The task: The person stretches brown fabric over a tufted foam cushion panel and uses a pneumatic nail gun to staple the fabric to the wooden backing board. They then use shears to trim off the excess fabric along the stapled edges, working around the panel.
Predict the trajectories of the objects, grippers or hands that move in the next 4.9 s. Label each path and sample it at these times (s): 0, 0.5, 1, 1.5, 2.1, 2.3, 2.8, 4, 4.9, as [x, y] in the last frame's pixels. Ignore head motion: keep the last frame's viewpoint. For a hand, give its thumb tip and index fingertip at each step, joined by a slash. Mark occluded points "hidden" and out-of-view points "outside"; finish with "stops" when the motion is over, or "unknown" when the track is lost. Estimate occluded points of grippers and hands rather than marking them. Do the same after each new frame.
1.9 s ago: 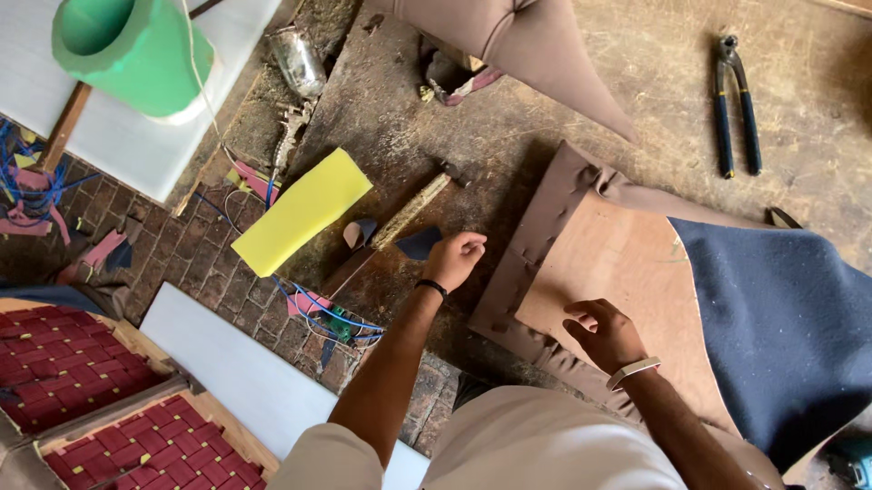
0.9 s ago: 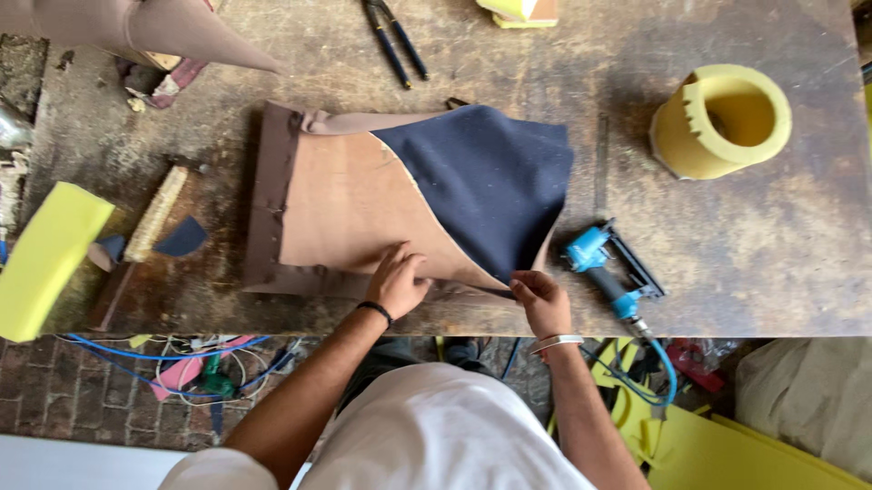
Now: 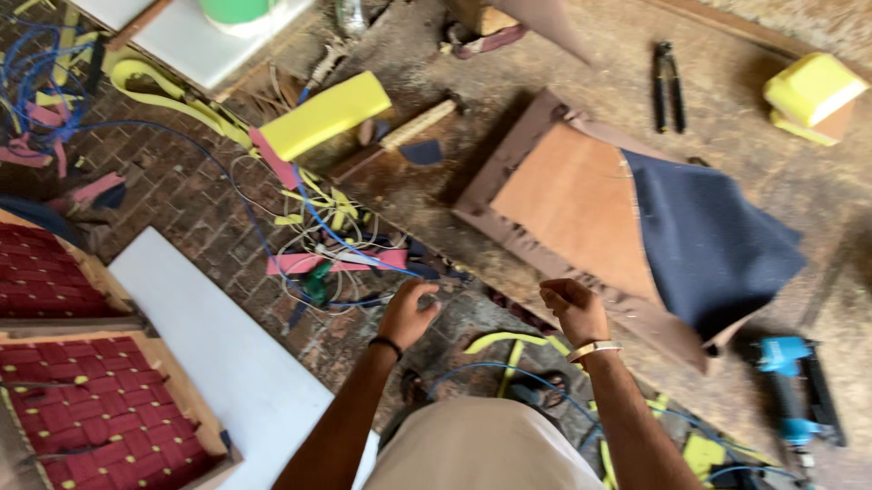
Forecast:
wooden-backed cushion panel with brown fabric: [620, 225] [620, 225] [620, 225] [562, 221] [546, 232] [550, 225] [551, 223] [565, 212] [571, 218]
large metal shears: [698, 162] [698, 162] [698, 162] [698, 162] [727, 230] [731, 290] [667, 420] [682, 402] [652, 371]
left hand: [438, 305]/[433, 290] [359, 321]/[362, 310] [433, 300]/[435, 291] [498, 291]/[498, 282] [532, 363]/[570, 359] [546, 356]/[583, 341] [575, 353]/[616, 336] [620, 333]/[623, 328] [623, 316]/[626, 322]
right hand: [545, 292]/[542, 287] [474, 284]/[482, 265] [607, 286]/[631, 275] [563, 263]/[572, 252] [733, 274]/[740, 267] [702, 314]/[716, 337] [633, 433]/[614, 452] [685, 449]/[714, 448] [659, 410]/[686, 401]

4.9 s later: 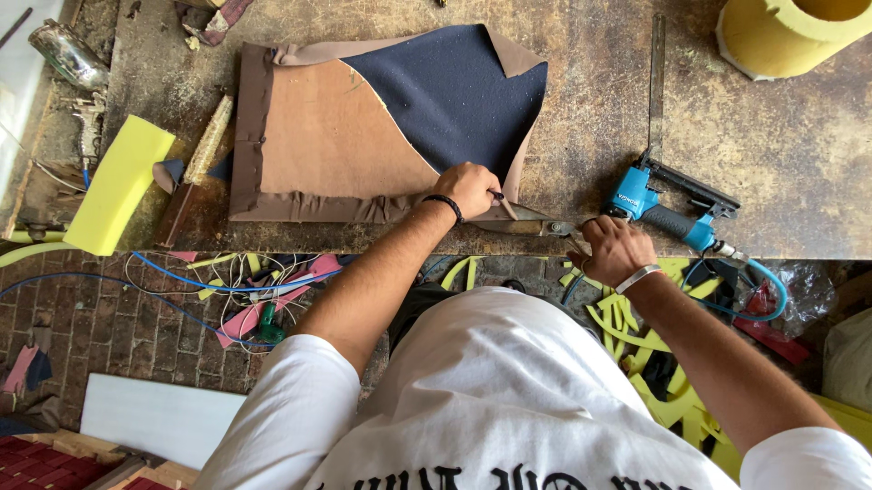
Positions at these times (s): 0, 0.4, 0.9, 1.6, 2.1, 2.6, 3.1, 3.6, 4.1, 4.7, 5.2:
wooden-backed cushion panel with brown fabric: [381, 132] [381, 131] [381, 132] [378, 127] [372, 127] [371, 130] [363, 133] [382, 136] [386, 134] stops
large metal shears: [545, 226] [544, 222] [511, 216] [478, 216] [451, 220] [436, 229] [436, 231] [441, 225] [433, 221] [434, 223] [429, 207]
brown and navy fabric offcut strip: hidden hidden hidden [501, 168] [490, 150] [480, 135] [484, 83] [430, 148] stops
left hand: [490, 193]/[498, 197] [496, 195]/[500, 193] [491, 186]/[493, 178] [489, 160]/[488, 149] [484, 138]/[484, 125] [469, 111]/[471, 100] [454, 70]/[453, 57] [405, 212]/[405, 212] [406, 206]/[406, 206] [359, 167]/[353, 163] [335, 234]/[336, 246]
right hand: [567, 256]/[586, 234] [574, 241]/[584, 219] [546, 233]/[554, 218] [505, 233]/[519, 225] [486, 245]/[497, 227] [478, 264]/[494, 247] [475, 258]/[489, 233] [470, 247]/[482, 223] [467, 243]/[481, 225] [470, 261]/[490, 242] [446, 258]/[468, 260]

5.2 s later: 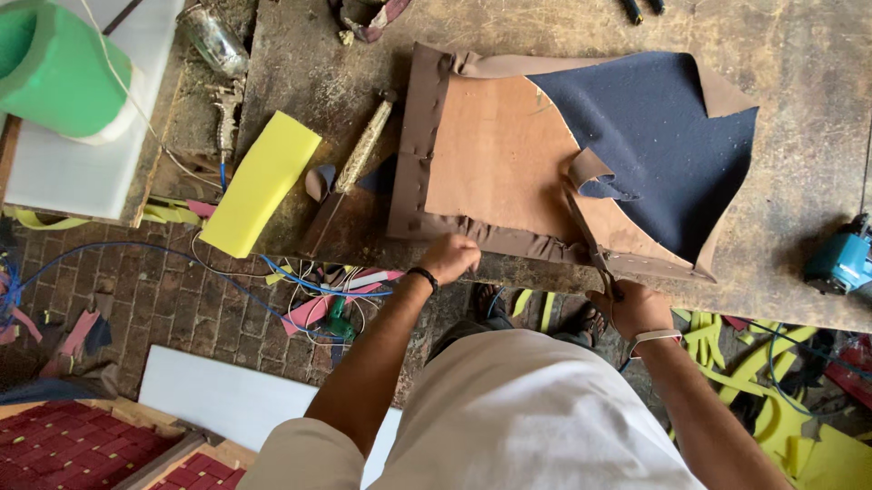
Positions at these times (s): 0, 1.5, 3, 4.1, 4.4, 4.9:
wooden-backed cushion panel with brown fabric: [559, 157] [612, 164] [606, 164] stops
large metal shears: [590, 242] [671, 371] [600, 307] [604, 296] [610, 292] [617, 288]
left hand: [475, 257]/[474, 269] [627, 294]/[635, 290] [639, 243]/[634, 242] [616, 240]/[611, 239] [615, 237]/[611, 238] [618, 232]/[608, 232]
right hand: [590, 295]/[610, 297] [679, 422]/[710, 424] [594, 343]/[565, 351] [593, 337]/[581, 361] [618, 336]/[591, 352] [619, 332]/[599, 352]

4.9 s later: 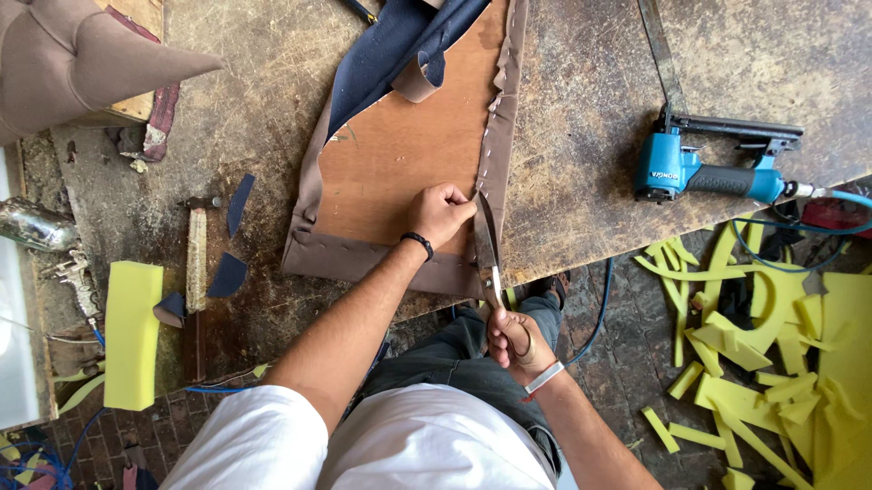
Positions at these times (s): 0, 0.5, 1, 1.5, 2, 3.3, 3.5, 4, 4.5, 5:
wooden-backed cushion panel with brown fabric: [411, 150] [410, 138] [410, 138] [433, 142] [495, 122] [487, 116] [487, 115] [486, 109] [484, 112] [488, 117]
large metal shears: [489, 264] [487, 249] [483, 217] [491, 253] [556, 306] [501, 280] [502, 277] [519, 256] [542, 291] [543, 287]
left hand: [472, 206]/[465, 210] [464, 207]/[454, 215] [285, 238]/[282, 244] [374, 275]/[370, 274] [518, 288]/[518, 281] [498, 240]/[491, 242] [493, 241]/[484, 246] [477, 241]/[470, 248] [449, 272]/[453, 267] [508, 244]/[505, 239]
right hand: [504, 309]/[500, 334] [498, 289]/[509, 313] [500, 252]/[519, 278] [501, 291]/[518, 317] [543, 359]/[536, 385] [501, 319]/[472, 333] [496, 311]/[480, 331] [521, 290]/[503, 313] [527, 341]/[543, 353] [559, 346]/[591, 329]

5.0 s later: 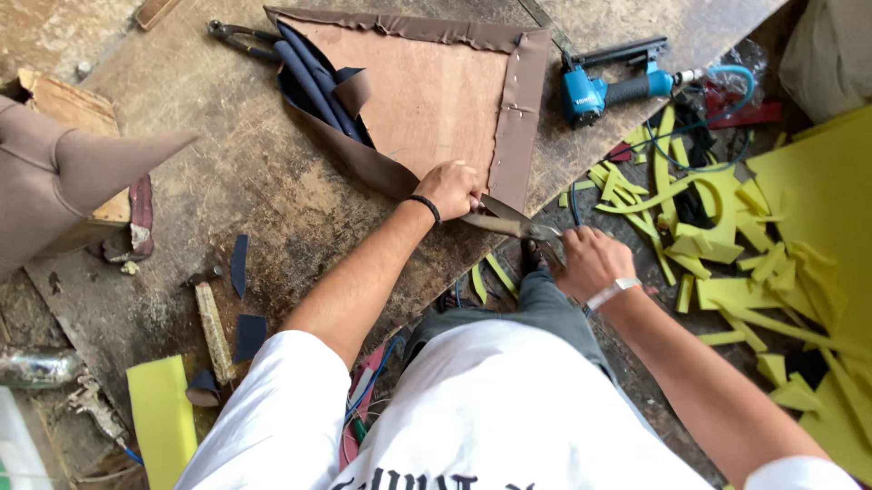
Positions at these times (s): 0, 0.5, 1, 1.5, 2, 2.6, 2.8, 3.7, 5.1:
wooden-backed cushion panel with brown fabric: [422, 106] [416, 104] [413, 102] [422, 108] [413, 93] [404, 90] [405, 89] [405, 87] [347, 115]
large metal shears: [520, 226] [507, 219] [508, 212] [552, 185] [524, 88] [533, 53] [533, 57] [558, 65] [501, 66]
left hand: [478, 204]/[474, 201] [484, 192]/[488, 187] [499, 158]/[497, 155] [424, 184]/[430, 186] [450, 179]/[451, 181] [504, 123]/[514, 80] [505, 115]/[508, 76] [517, 104]/[514, 58] [461, 270]/[456, 268]
right hand: [553, 267]/[572, 243] [529, 256]/[549, 242] [512, 252]/[533, 254] [545, 220]/[550, 242] [532, 120]/[549, 137] [548, 86]/[566, 100] [545, 89]/[564, 103] [570, 98]/[589, 115] [514, 98]/[532, 110]

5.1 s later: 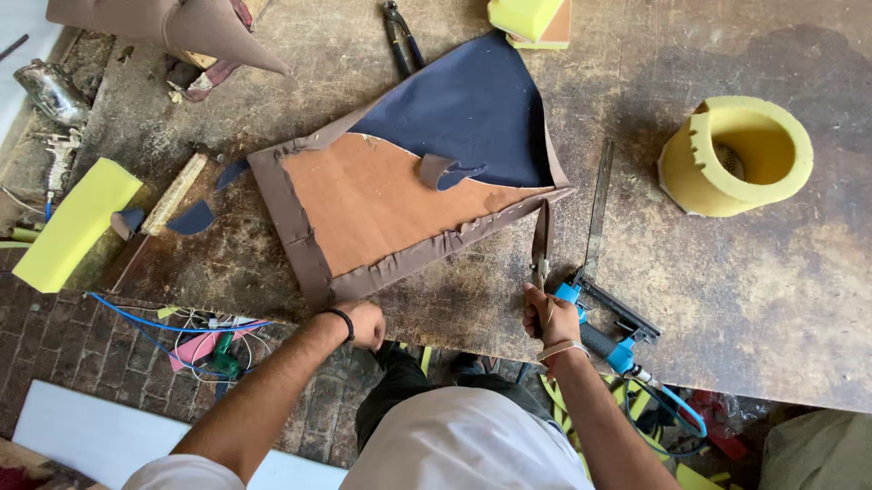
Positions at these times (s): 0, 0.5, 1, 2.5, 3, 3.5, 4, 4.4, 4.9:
wooden-backed cushion panel with brown fabric: [409, 177] [419, 183] [394, 222] [399, 222] [399, 217] [397, 211] [395, 217] [392, 213] [375, 194]
large metal shears: [542, 256] [552, 264] [551, 273] [533, 356] [515, 328] [473, 262] [468, 249] [461, 232] [446, 202]
left hand: [378, 349]/[379, 343] [445, 244]/[461, 213] [359, 302]/[372, 275] [532, 281]/[536, 269] [536, 273]/[537, 260] [551, 264]/[548, 252] [566, 273]/[563, 261] [574, 284]/[578, 273] [601, 257]/[604, 243]
right hand: [528, 286]/[532, 306] [538, 297]/[540, 316] [546, 305]/[549, 325] [535, 392]/[556, 401] [506, 348]/[523, 364] [494, 307]/[498, 314] [474, 282]/[484, 293] [457, 259]/[473, 274] [439, 222]/[461, 222]

